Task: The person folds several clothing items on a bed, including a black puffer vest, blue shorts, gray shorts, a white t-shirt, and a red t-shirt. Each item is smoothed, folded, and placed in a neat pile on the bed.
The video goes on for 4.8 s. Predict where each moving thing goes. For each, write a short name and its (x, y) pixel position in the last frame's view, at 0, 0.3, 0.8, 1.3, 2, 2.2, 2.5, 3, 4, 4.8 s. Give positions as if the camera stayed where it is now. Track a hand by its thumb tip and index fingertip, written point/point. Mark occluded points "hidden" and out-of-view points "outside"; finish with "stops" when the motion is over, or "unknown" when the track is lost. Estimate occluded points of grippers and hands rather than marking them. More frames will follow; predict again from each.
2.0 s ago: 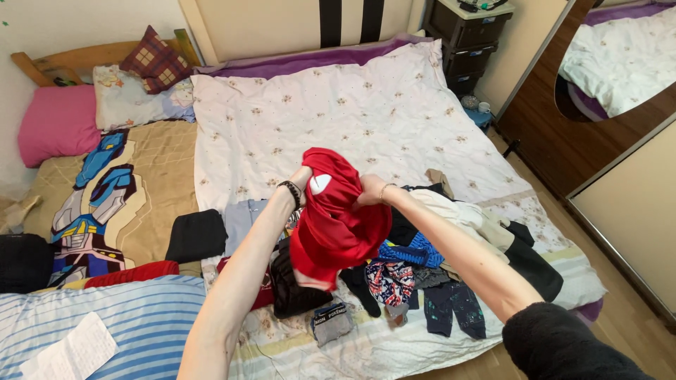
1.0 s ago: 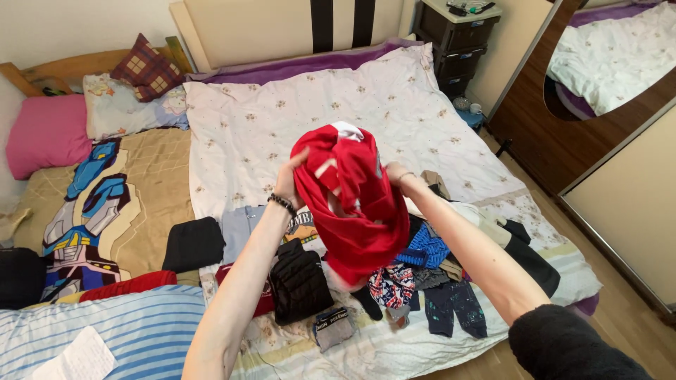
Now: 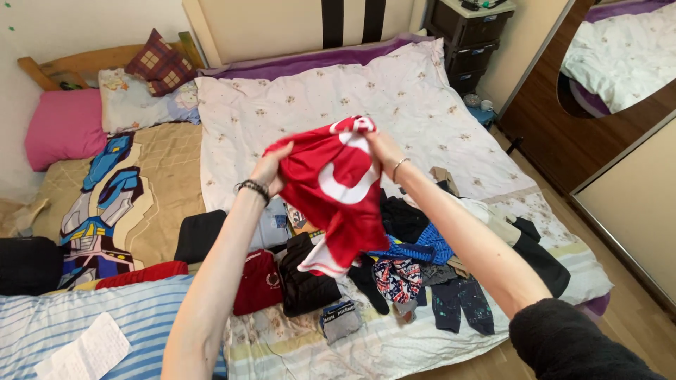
red and white football jersey: (333, 190) (335, 181) (351, 221) (382, 210) (340, 203) (345, 200) (343, 205) (333, 216) (339, 202) (329, 206)
left hand: (298, 141)/(302, 144) (291, 180)/(291, 183) (276, 216)/(276, 220) (357, 196)/(363, 187) (328, 167)/(324, 151) (337, 166)/(330, 172) (338, 127)/(345, 131) (345, 154)/(345, 145) (331, 143)/(326, 133) (356, 148)/(348, 145)
right hand: (356, 132)/(360, 141) (362, 119)/(366, 131) (366, 144)/(359, 137) (381, 157)/(382, 142) (394, 152)/(397, 152) (386, 144)/(388, 143) (364, 139)/(369, 148) (357, 154)/(355, 167) (371, 148)/(362, 150) (336, 186)/(355, 200)

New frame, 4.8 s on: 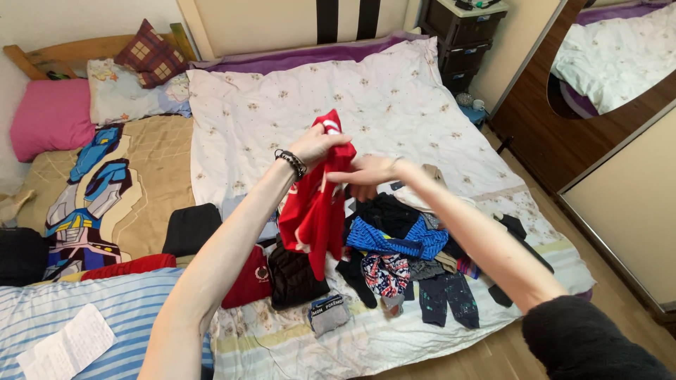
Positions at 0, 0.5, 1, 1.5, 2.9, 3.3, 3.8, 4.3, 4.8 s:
red and white football jersey: (320, 198) (340, 196) (359, 208) (341, 194) (317, 200) (308, 218) (306, 213) (316, 217) (310, 181)
left hand: (348, 141)/(341, 138) (332, 136)/(334, 162) (337, 177)/(334, 180) (341, 137)/(338, 153) (300, 131)/(300, 131) (294, 144)/(291, 144) (339, 145)/(330, 149) (282, 151)/(268, 141) (252, 99)/(266, 80)
right hand: (327, 179)/(346, 193) (349, 107)/(347, 112) (375, 106)/(377, 120) (373, 144)/(376, 141) (337, 155)/(323, 173) (408, 163)/(407, 161) (326, 159)/(327, 139) (364, 153)/(356, 153) (366, 115)/(359, 117)

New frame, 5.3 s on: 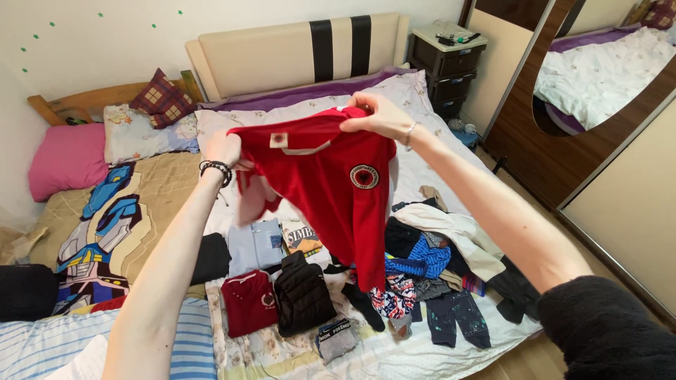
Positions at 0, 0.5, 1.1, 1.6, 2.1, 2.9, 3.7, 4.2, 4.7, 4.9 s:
red and white football jersey: (325, 185) (321, 199) (321, 190) (313, 188) (322, 183) (312, 162) (319, 180) (287, 211) (240, 219) (221, 226)
left hand: (231, 138)/(239, 138) (267, 135)/(260, 131) (257, 131)/(253, 136) (257, 129)/(247, 119) (242, 125)/(252, 127) (239, 109)/(243, 98) (254, 101)/(285, 120) (234, 149)/(264, 163) (182, 165)/(215, 178) (167, 169)/(199, 182)
right hand: (341, 130)/(344, 119) (370, 140)/(362, 127) (388, 117)/(380, 114) (391, 123)/(387, 117) (395, 104)/(384, 100) (396, 95)/(387, 90) (361, 86)/(349, 93) (302, 125)/(280, 148) (248, 131)/(234, 157) (228, 140)/(216, 164)

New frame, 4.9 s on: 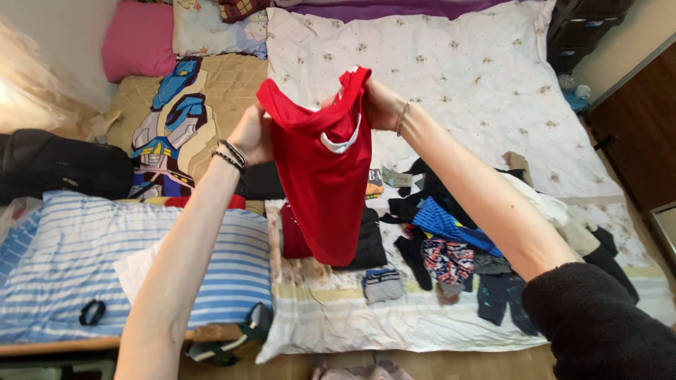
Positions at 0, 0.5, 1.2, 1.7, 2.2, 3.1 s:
red and white football jersey: (322, 169) (282, 136) (297, 233) (306, 235) (310, 233) (296, 216)
left hand: (278, 90)/(306, 112) (251, 86)/(273, 102) (295, 249)/(305, 261) (285, 202)/(289, 204) (304, 253)/(286, 258) (290, 226)/(289, 221)
right hand: (350, 64)/(327, 92) (312, 65)/(297, 98) (310, 240)/(312, 252) (325, 207)/(330, 211) (325, 236)/(341, 244) (302, 220)/(311, 222)

